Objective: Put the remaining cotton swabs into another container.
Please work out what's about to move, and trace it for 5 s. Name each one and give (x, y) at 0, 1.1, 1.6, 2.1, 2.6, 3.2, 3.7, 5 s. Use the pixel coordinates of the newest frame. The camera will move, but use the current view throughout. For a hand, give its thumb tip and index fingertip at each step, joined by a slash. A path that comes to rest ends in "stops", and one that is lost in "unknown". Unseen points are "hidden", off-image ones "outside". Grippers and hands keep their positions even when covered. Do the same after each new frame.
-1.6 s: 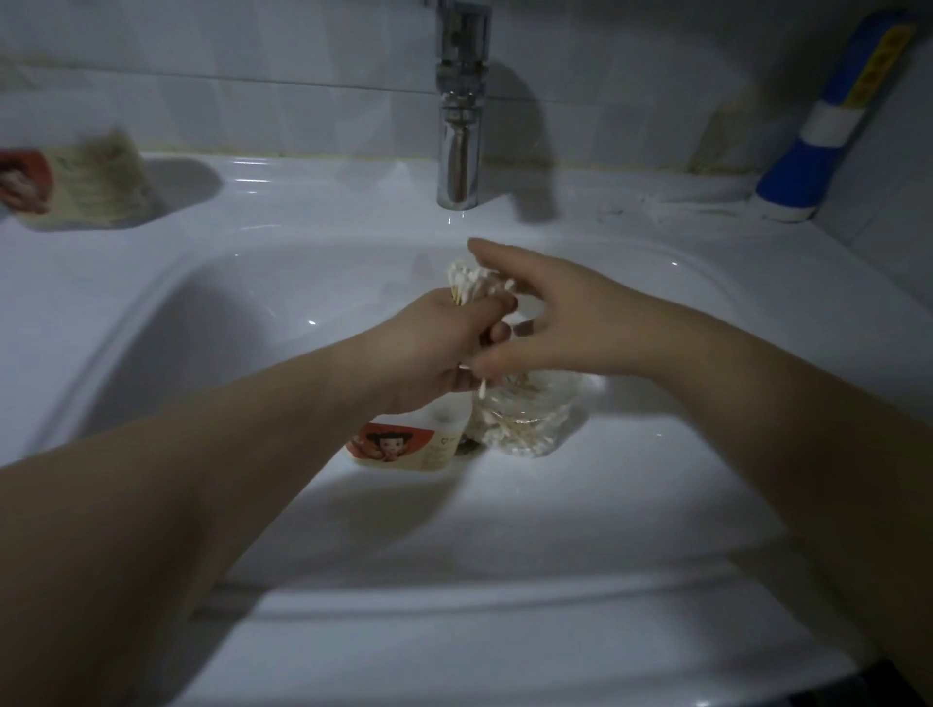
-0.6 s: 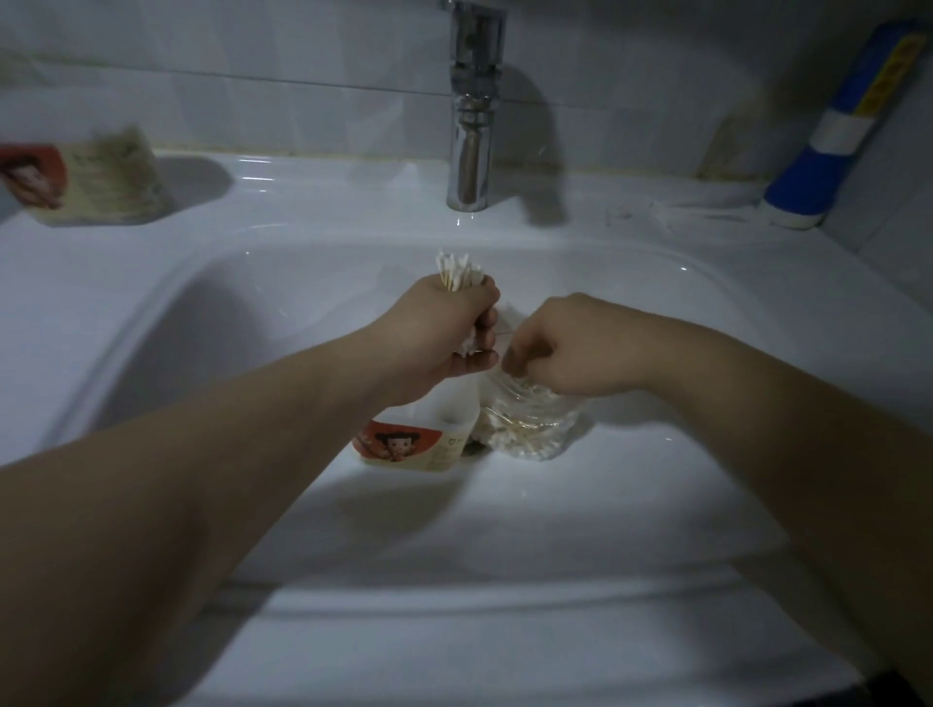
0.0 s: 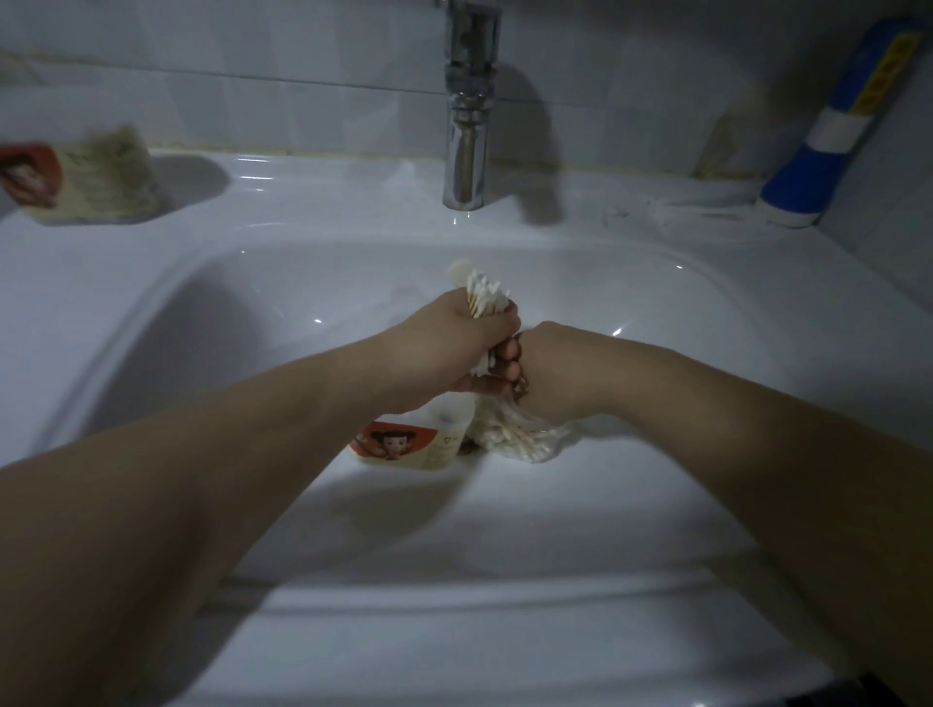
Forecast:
large bundle of cotton swabs: (485, 303) (480, 296) (487, 301) (478, 303) (460, 281) (478, 303) (475, 299) (480, 294)
clear plastic swab bag: (522, 427) (522, 427) (522, 427) (522, 427) (522, 427) (522, 427) (522, 427) (546, 422)
left hand: (517, 318)/(517, 330) (508, 302)/(511, 305) (514, 308)/(529, 307) (524, 298)/(528, 318) (496, 280)/(502, 299) (510, 306)/(515, 321) (509, 311)/(512, 325) (503, 306)/(507, 315)
right hand: (505, 382)/(524, 388) (533, 304)/(533, 292) (520, 285)/(518, 266) (493, 284)/(465, 284) (487, 346)/(479, 286) (518, 378)/(533, 386) (516, 389)/(537, 393) (538, 400)/(534, 403)

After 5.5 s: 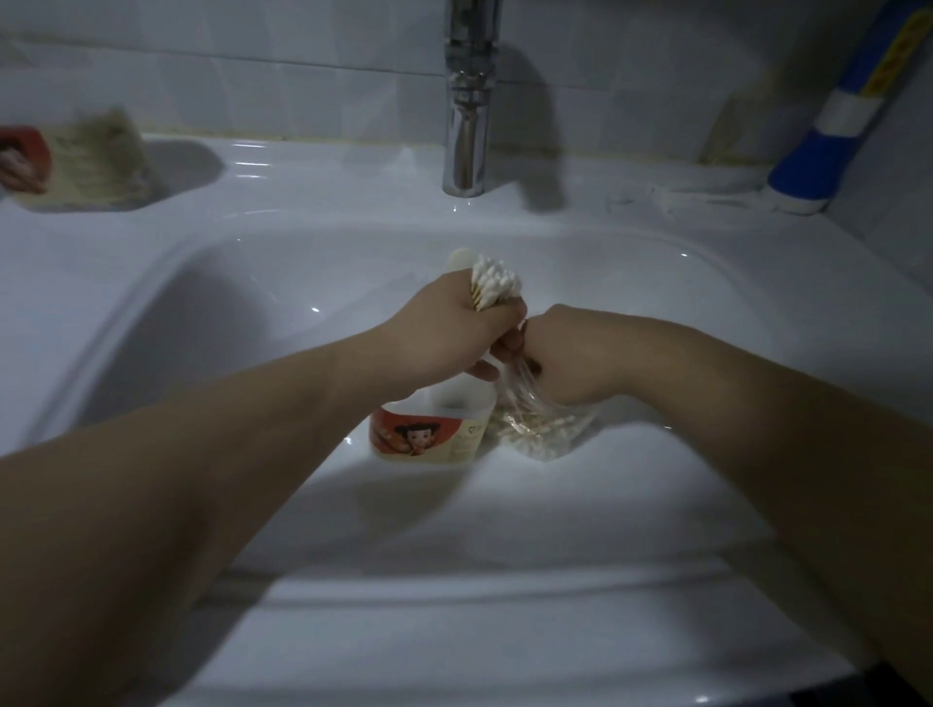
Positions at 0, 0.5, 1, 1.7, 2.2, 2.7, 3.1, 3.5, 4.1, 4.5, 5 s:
large bundle of cotton swabs: (493, 290) (511, 294) (499, 315) (485, 286) (473, 278) (476, 279) (480, 286) (460, 262) (461, 260) (490, 290) (491, 288)
left hand: (517, 306)/(519, 324) (536, 310)/(529, 329) (510, 334)/(506, 347) (539, 321)/(552, 310) (501, 306)/(512, 302) (534, 282)/(518, 313) (523, 326)/(534, 317) (510, 255)/(507, 281) (498, 256)/(499, 276) (518, 305)/(521, 322) (524, 306)/(536, 316)
right hand: (527, 366)/(546, 378) (552, 347)/(541, 369) (551, 329)/(547, 357) (535, 278)/(526, 302) (549, 285)/(527, 289) (529, 270)/(521, 262) (516, 260)/(513, 262) (506, 300)/(492, 275) (526, 383)/(518, 397) (538, 364)/(549, 376) (532, 313)/(522, 311)

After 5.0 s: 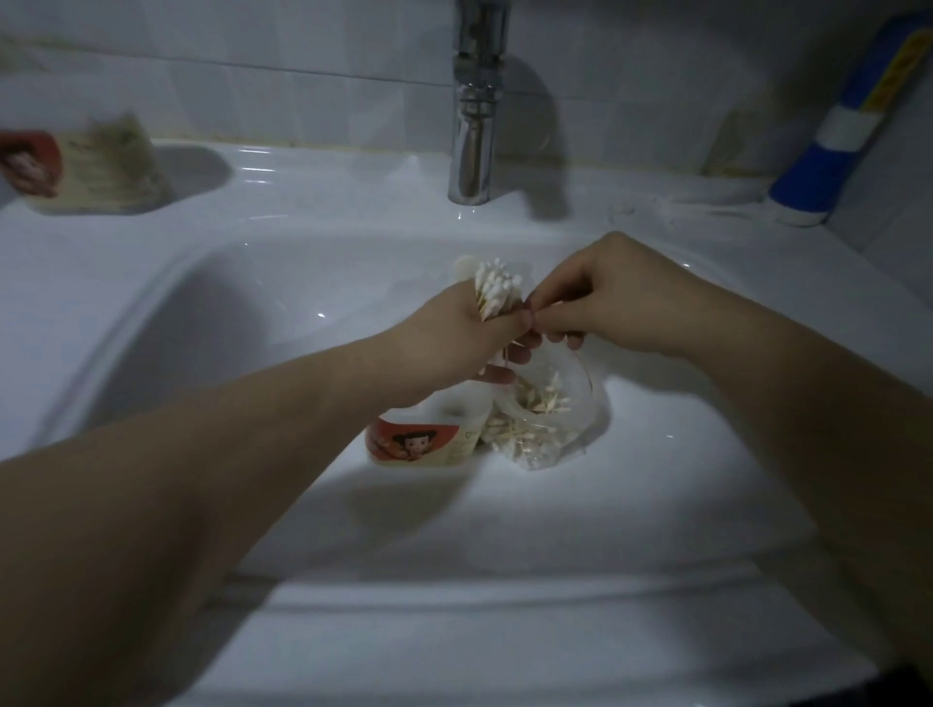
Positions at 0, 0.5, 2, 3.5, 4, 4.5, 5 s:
large bundle of cotton swabs: (496, 296) (467, 273) (477, 296) (490, 299) (489, 292) (476, 283) (489, 295)
left hand: (528, 314)/(540, 324) (504, 269)/(515, 297) (522, 299)/(530, 298) (516, 319)/(517, 328) (519, 302)/(521, 313) (507, 291)/(505, 303) (519, 309)/(521, 319)
right hand: (536, 321)/(526, 319) (509, 347)/(507, 336) (481, 359)/(465, 254) (526, 341)/(526, 342) (525, 284)/(514, 271) (518, 399)/(524, 378) (529, 417)/(524, 412)

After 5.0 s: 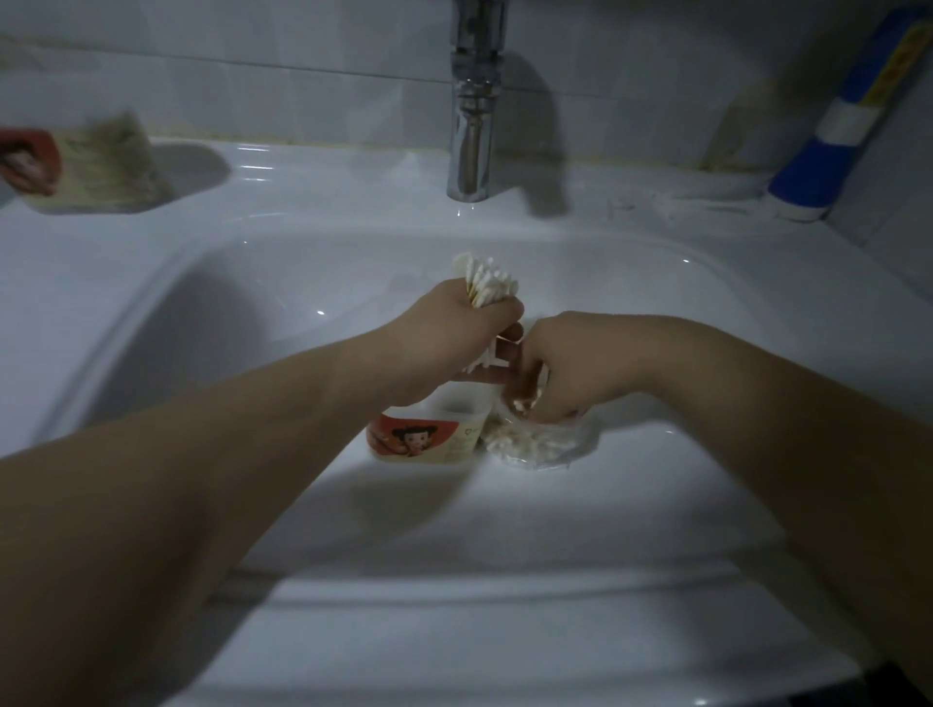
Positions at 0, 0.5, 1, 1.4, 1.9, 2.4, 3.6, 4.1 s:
large bundle of cotton swabs: (488, 292) (487, 293) (493, 295) (495, 297) (499, 294) (477, 274) (520, 320) (510, 289)
left hand: (518, 305)/(520, 316) (514, 313)/(522, 319) (526, 308)/(538, 307) (527, 322)/(533, 320) (534, 305)/(549, 309) (514, 282)/(515, 301) (534, 367)/(484, 233) (484, 221)/(509, 252)
right hand: (529, 413)/(524, 409) (529, 366)/(520, 364) (537, 296)/(527, 291) (544, 267)/(543, 260) (540, 271)/(538, 266) (560, 245)/(561, 241) (489, 256)/(499, 298) (529, 233)/(546, 269)

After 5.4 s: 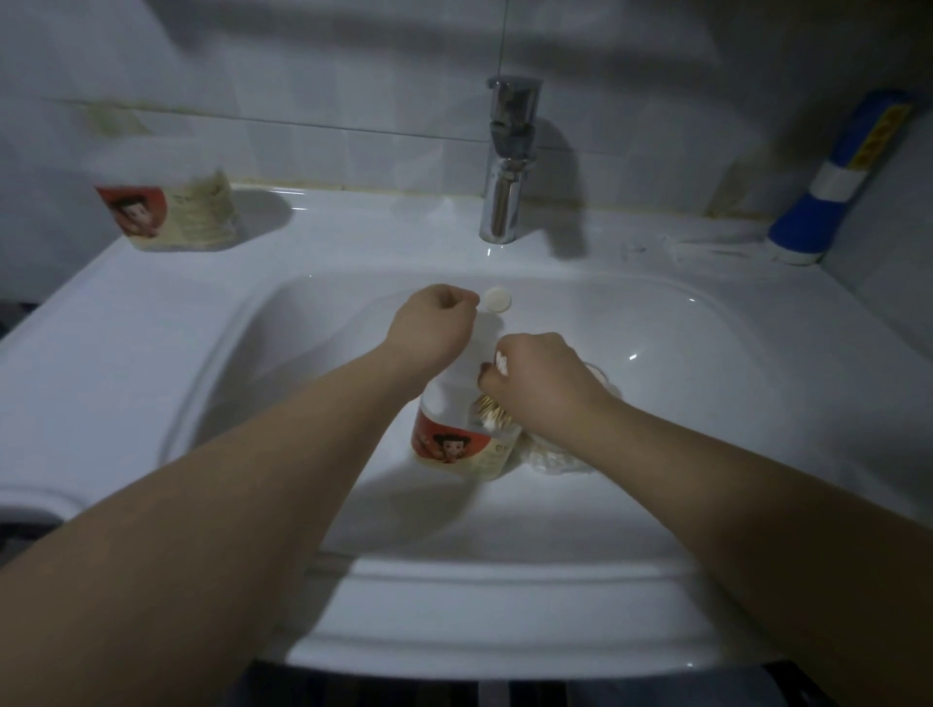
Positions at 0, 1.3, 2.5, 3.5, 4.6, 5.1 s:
small bunch of cotton swabs: hidden hidden hidden hidden (563, 382) (569, 338)
left hand: (465, 304)/(477, 298) (458, 371)/(486, 345) (524, 378)/(523, 385) (541, 401)/(541, 401) (515, 386)/(529, 375) (567, 359)/(560, 318)
right hand: (485, 358)/(502, 372) (472, 368)/(494, 383) (546, 411)/(543, 401) (542, 425)/(565, 428) (563, 372)/(555, 379) (563, 330)/(560, 329)

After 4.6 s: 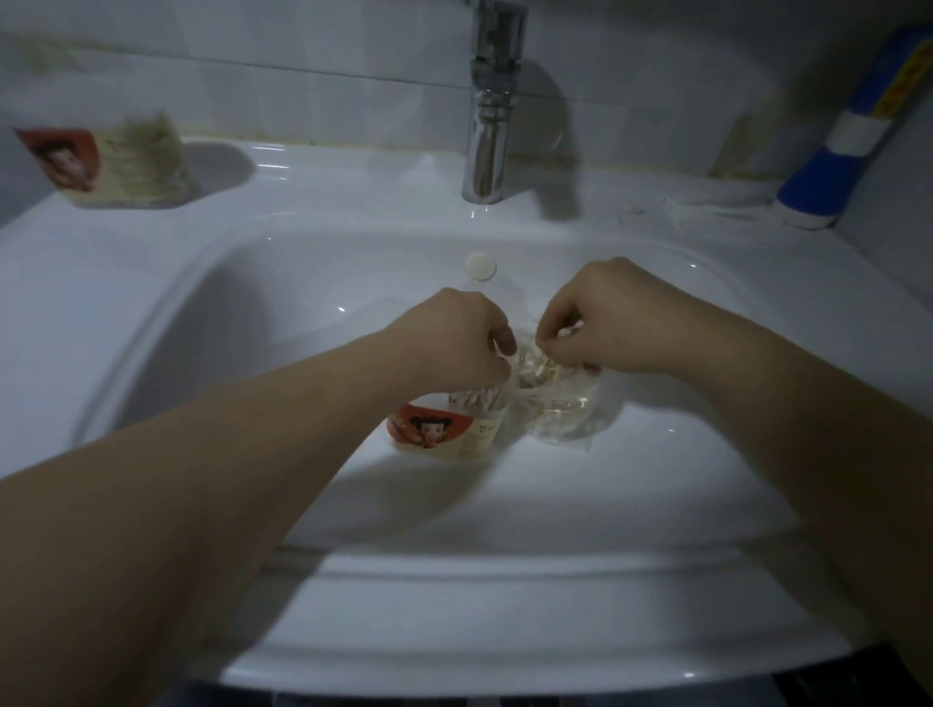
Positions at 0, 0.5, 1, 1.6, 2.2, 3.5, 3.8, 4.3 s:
small bunch of cotton swabs: (551, 354) (557, 303) (550, 284) (534, 305) (535, 283) (520, 276) (513, 290) (512, 289)
left hand: (499, 359)/(515, 348) (555, 327)/(548, 283) (557, 295)/(555, 316) (527, 241)/(551, 283) (529, 249)/(525, 287) (533, 265)/(545, 309) (539, 289)/(533, 332) (523, 318)/(542, 334)
right hand: (551, 343)/(542, 350) (550, 295)/(547, 293) (542, 276)/(539, 272) (535, 301)/(537, 297) (542, 261)/(537, 267) (538, 272)/(533, 250) (522, 266)/(510, 263) (495, 300)/(487, 242)

